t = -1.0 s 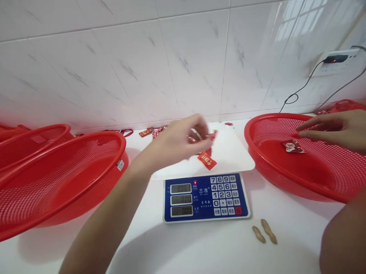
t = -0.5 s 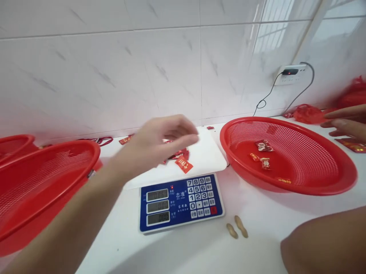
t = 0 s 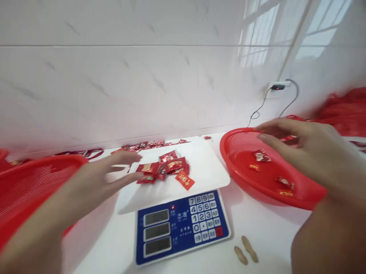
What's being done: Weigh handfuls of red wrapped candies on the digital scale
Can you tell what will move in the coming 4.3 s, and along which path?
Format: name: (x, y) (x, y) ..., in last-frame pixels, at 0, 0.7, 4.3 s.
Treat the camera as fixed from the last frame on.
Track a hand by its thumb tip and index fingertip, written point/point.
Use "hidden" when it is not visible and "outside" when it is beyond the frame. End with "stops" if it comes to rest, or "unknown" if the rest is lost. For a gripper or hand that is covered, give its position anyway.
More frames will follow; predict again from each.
handful of red wrapped candies: (165, 168) (175, 170) hidden
left hand: (150, 177)/(149, 159) (184, 188)/(183, 155) unknown
right hand: (254, 135)/(250, 134) (178, 175)/(179, 173) (255, 183)/(244, 156)

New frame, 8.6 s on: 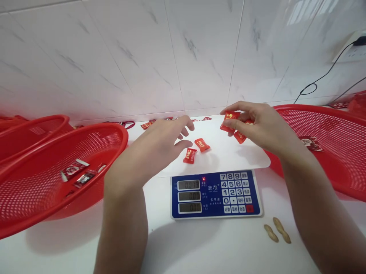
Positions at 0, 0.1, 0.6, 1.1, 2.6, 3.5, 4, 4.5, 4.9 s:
red candy with gold lettering: (230, 122) (223, 129) (201, 156) stops
red candy with gold lettering: (241, 135) (235, 141) (234, 129) (221, 128) (210, 125) (210, 124) (186, 131) (190, 133) (193, 135)
small red and white candy: hidden hidden hidden hidden (308, 160) (308, 160) (308, 160) (294, 164) (330, 116)
left hand: (187, 141)/(190, 134) (185, 141)/(188, 135) (183, 141)/(185, 132) (184, 142)/(185, 129) (209, 111)/(208, 131) (211, 130)/(208, 140) (186, 125)/(178, 131) unknown
right hand: (222, 121)/(220, 119) (214, 128)/(211, 125) (219, 120)/(220, 108) (220, 122)/(221, 129) (213, 114)/(220, 124) (209, 133)/(223, 131) (287, 115)/(279, 121) (304, 178)/(296, 170) (314, 129)/(305, 121)

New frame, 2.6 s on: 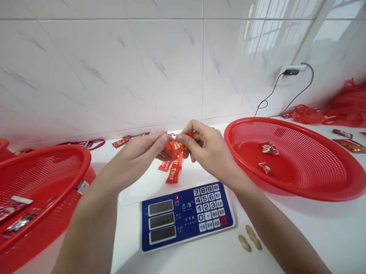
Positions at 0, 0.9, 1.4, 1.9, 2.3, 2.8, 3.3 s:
red candy with gold lettering: (175, 146) (172, 149) (156, 151) (162, 153) (166, 154) (170, 155) hidden
small red and white candy: (265, 167) (265, 167) (265, 167) (260, 171) (272, 131) (179, 144) (181, 151)
left hand: (172, 134)/(176, 151) (171, 153)/(170, 163) (156, 146)/(148, 152) unknown
right hand: (176, 136)/(184, 145) (168, 158)/(181, 154) (243, 131)/(239, 136) (269, 183)/(263, 176) (266, 141)/(259, 134) (181, 146)/(178, 139) (180, 152)/(183, 146)

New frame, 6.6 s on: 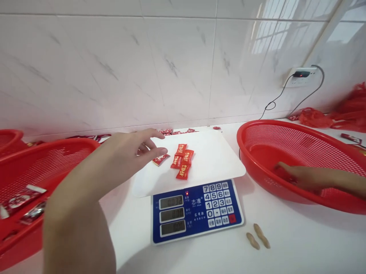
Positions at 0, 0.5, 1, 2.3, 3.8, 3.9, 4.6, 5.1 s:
dark red packet with white emblem: hidden hidden (292, 116) (193, 146) (200, 148) (198, 148) (194, 152) (201, 146)
red candy with gold print: hidden hidden (287, 139) (221, 157) hidden hidden (215, 131) (219, 143)
left hand: (165, 149)/(162, 139) (166, 148)/(166, 139) (168, 147)/(167, 139) (187, 144)/(188, 151) (191, 144)/(186, 155) (189, 144)/(183, 157) (188, 146)/(182, 158) (196, 143)/(186, 159)
right hand: (286, 176)/(277, 173) (278, 174)/(269, 174) (267, 125)/(269, 132) (200, 136)/(209, 160) (199, 147)/(205, 151) (198, 147)/(202, 150) (211, 137)/(206, 127) (195, 147)/(199, 150)

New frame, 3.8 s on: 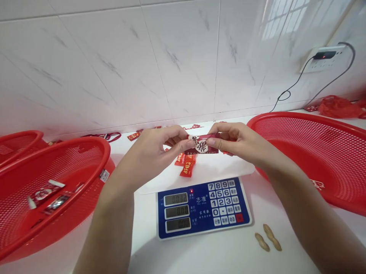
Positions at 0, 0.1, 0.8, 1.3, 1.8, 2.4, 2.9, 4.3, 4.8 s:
dark red packet with white emblem: (203, 145) (201, 145) (199, 149) (204, 143) (202, 143) (201, 153) stops
red candy with gold print: hidden hidden (219, 126) (224, 139) (220, 140) (213, 128) (200, 137) (172, 139) (178, 145)
left hand: (193, 140)/(189, 153) (191, 140)/(186, 154) (191, 142)/(185, 155) (198, 140)/(189, 156) (195, 140)/(187, 155) (203, 137)/(198, 137) (199, 138)/(198, 146) (168, 139)/(164, 148) (169, 144)/(171, 150)
right hand: (201, 144)/(209, 148) (200, 144)/(205, 147) (215, 132)/(209, 122) (197, 144)/(202, 147) (197, 142)/(198, 145) (211, 135)/(213, 133) (198, 148)/(206, 131) (299, 164)/(287, 155) unknown

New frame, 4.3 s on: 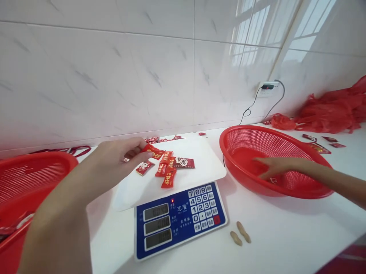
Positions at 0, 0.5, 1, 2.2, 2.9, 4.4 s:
red candy with gold print: (153, 151) (159, 157) (165, 150) hidden hidden hidden
red candy with gold lettering: hidden hidden (253, 133) (172, 146) (172, 143) (146, 152)
red candy with cream markings: hidden hidden (250, 153) (193, 159) (192, 143) (204, 131)
left hand: (150, 151)/(146, 160) (151, 156)/(153, 161) (147, 146)/(150, 155) (162, 143)/(167, 151) (153, 144)/(155, 152) (143, 148)/(145, 148)

